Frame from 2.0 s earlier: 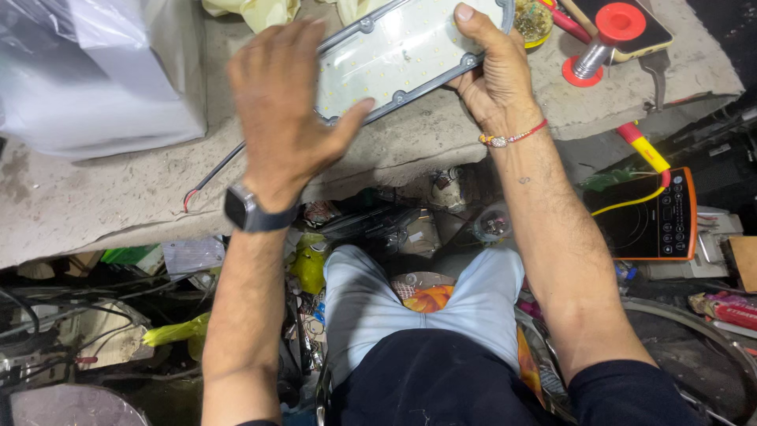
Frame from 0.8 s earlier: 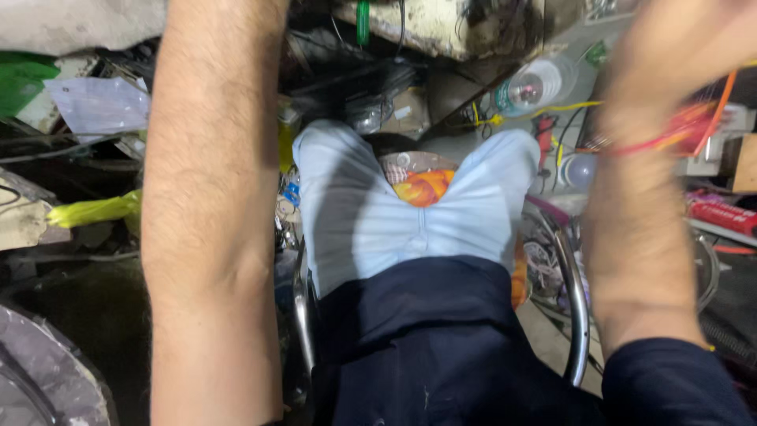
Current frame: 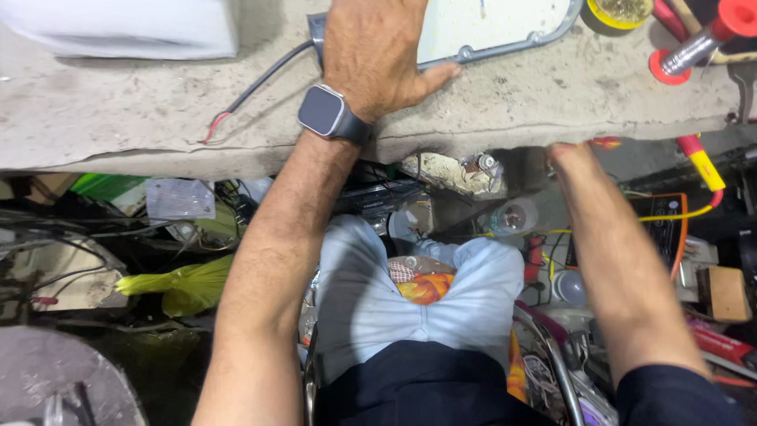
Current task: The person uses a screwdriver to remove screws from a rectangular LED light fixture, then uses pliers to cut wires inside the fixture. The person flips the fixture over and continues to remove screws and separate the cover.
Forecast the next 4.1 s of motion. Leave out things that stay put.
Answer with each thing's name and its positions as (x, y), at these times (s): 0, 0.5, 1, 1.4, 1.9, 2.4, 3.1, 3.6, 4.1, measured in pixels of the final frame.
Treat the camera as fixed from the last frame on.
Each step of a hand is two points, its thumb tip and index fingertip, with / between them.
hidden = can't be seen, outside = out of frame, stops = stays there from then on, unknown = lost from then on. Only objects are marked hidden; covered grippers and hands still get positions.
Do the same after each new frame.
grey LED light fixture: (461, 24) (453, 51) (478, 45) (488, 26) (477, 34) (477, 37) (473, 39) (475, 35) (483, 34)
long red-handled screwdriver: hidden (461, 247) (662, 244) (667, 4) (642, 11) (635, 25) (600, 26) outside (615, 16)
left hand: (457, 69)/outside (458, 76)/(428, 41) (463, 88)/(444, 36) (484, 111)/outside (475, 103)/outside (473, 103)/outside (465, 105)/outside stops
right hand: (526, 116)/(532, 118) (454, 284)/(458, 286) (642, 237)/(621, 192) outside outside outside outside outside (623, 9)/outside

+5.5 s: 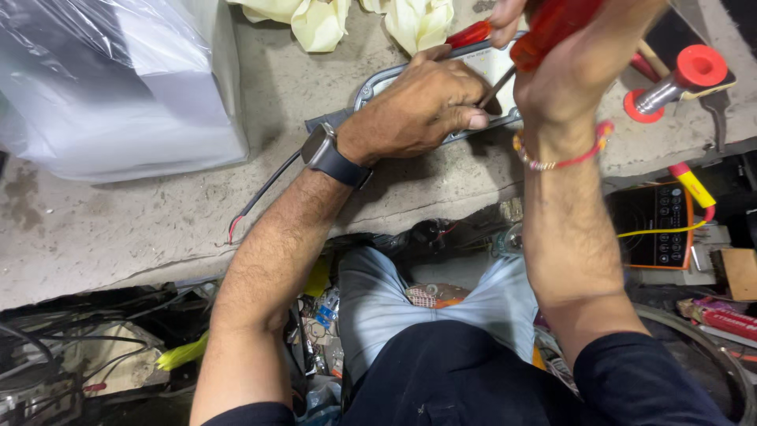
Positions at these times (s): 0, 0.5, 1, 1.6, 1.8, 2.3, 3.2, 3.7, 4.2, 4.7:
grey LED light fixture: (444, 97) (447, 96) (446, 95) (423, 88) (423, 88) (430, 98) (435, 116) (458, 119) (461, 126) (470, 127)
long red-handled screwdriver: (526, 54) (537, 57) (558, 52) outside outside outside (494, 10) (515, 5) (493, 55) (558, 53)
left hand: (487, 129)/(484, 109) (488, 137)/(494, 91) (467, 142)/(476, 103) (365, 53)/(376, 43) (371, 57)/(359, 38) (381, 80)/(381, 72) (412, 85)/(391, 71) (471, 73)/(456, 76) (486, 94)/(448, 57) (519, 126)/(455, 92)
right hand: (518, 2)/outside (494, 92)/(513, 51) (510, 72)/(529, 50) outside outside outside (460, 27)/(483, 5) (475, 28)/(501, 15) outside outside

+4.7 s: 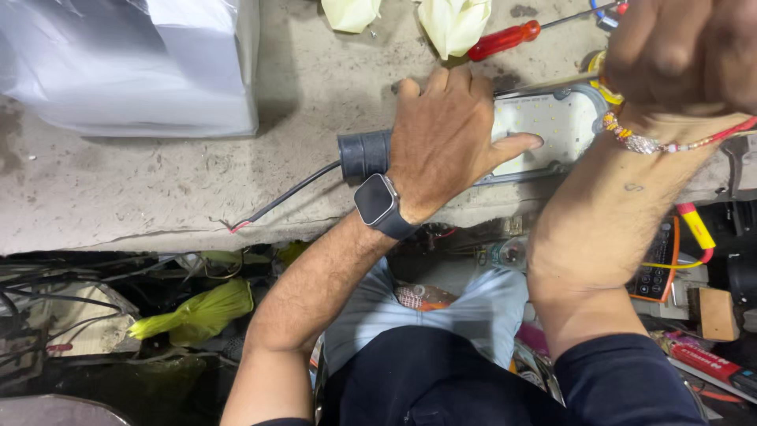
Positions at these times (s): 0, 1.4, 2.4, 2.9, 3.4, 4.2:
grey LED light fixture: (485, 140) (483, 140) (485, 137) (480, 129) (484, 136) (470, 121)
long red-handled screwdriver: (591, 76) hidden (563, 9) (629, 32) (680, 34) (634, 25)
left hand: (537, 146)/(475, 100) (487, 90)/(489, 76) (481, 93)/(477, 83) (483, 81)/(472, 73) (490, 73)/(472, 66) (455, 40)/(460, 32)

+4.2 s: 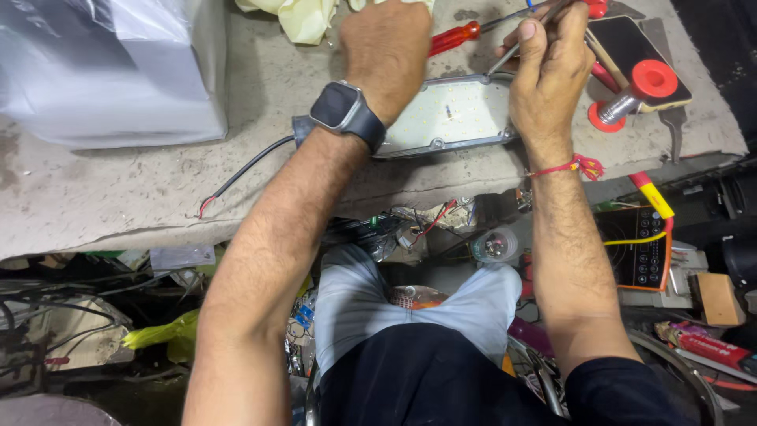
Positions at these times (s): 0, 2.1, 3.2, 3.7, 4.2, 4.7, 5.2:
grey LED light fixture: (432, 116) (433, 125) (425, 117) (420, 119) (420, 119) (417, 121) (422, 124)
long red-handled screwdriver: (554, 14) hidden outside (685, 42) (636, 71) (614, 99) (609, 111)
left hand: (410, 43)/(413, 36) (510, 55)/(500, 56) (512, 73)/(491, 58) (496, 51)/(475, 49) (481, 59)/(479, 26) (507, 159)/(509, 135) (485, 158)/(515, 138)

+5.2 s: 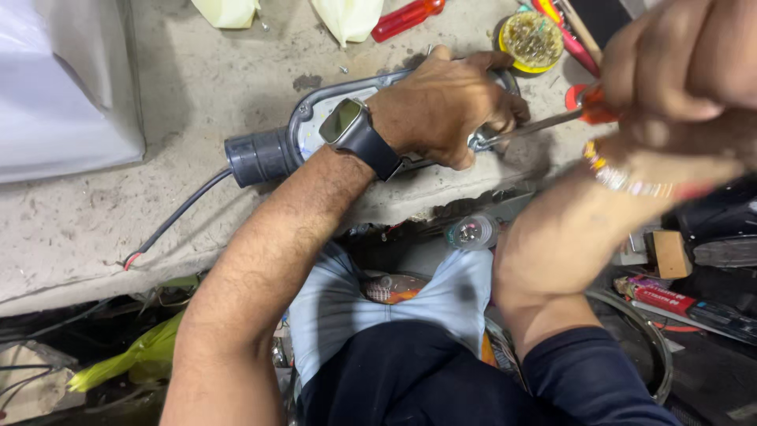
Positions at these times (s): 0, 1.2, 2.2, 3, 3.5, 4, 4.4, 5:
grey LED light fixture: (388, 122) (393, 129) (393, 129) (393, 120) (391, 112) (386, 111) (352, 127) (357, 137)
long red-handled screwdriver: (594, 108) (608, 108) (574, 97) (716, 94) (659, 39) (623, 8) (608, 24) (607, 50)
left hand: (461, 158)/(492, 135) (455, 165)/(485, 145) (518, 152)/(511, 124) (494, 153)/(497, 133) (434, 25)/outside (512, 117)/(512, 61) (508, 102)/(491, 91) (516, 103)/(516, 82)
right hand: (641, 35)/(671, 10) (630, 83)/(660, 62) (583, 69)/(607, 47) (621, 96)/(651, 76) (591, 50)/(610, 41) (570, 33)/(594, 22) (538, 52)/(560, 58) outside

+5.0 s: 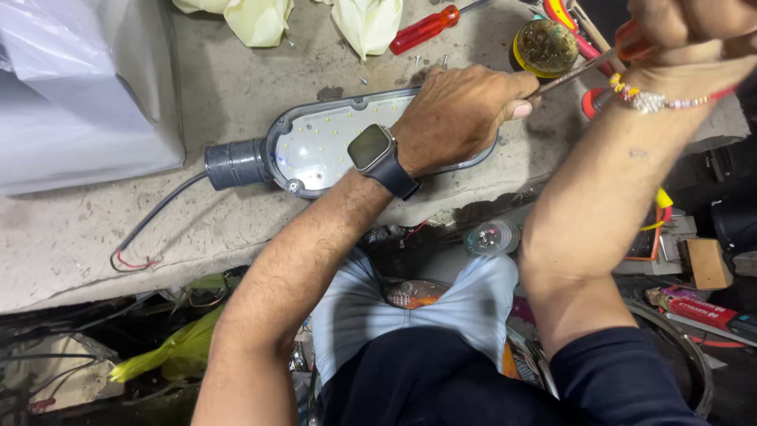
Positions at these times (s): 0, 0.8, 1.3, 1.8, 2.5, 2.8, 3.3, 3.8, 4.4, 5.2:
grey LED light fixture: (364, 142) (363, 141) (360, 145) (359, 139) (362, 139) (362, 137) (362, 130) (364, 121) (358, 135) (372, 151)
long red-handled screwdriver: (617, 51) (614, 55) (609, 47) (593, 32) (579, 28) (601, 16) (667, 32) (703, 71) (617, 99) (349, 68)
left hand: (524, 107)/(525, 85) (530, 115)/(526, 87) (536, 119)/(506, 100) (534, 105)/(523, 86) (533, 100)/(518, 84) (532, 108)/(518, 80) (505, 110)/(494, 93) (515, 72)/(513, 56) (310, 177)/(284, 101) (335, 225)/(296, 117)
right hand: outside outside outside outside (565, 43)/(567, 38) (546, 60)/(564, 41) (577, 61)/(614, 14) (646, 71)/(696, 39) (595, 100)/(619, 75) (297, 103)/(315, 84)

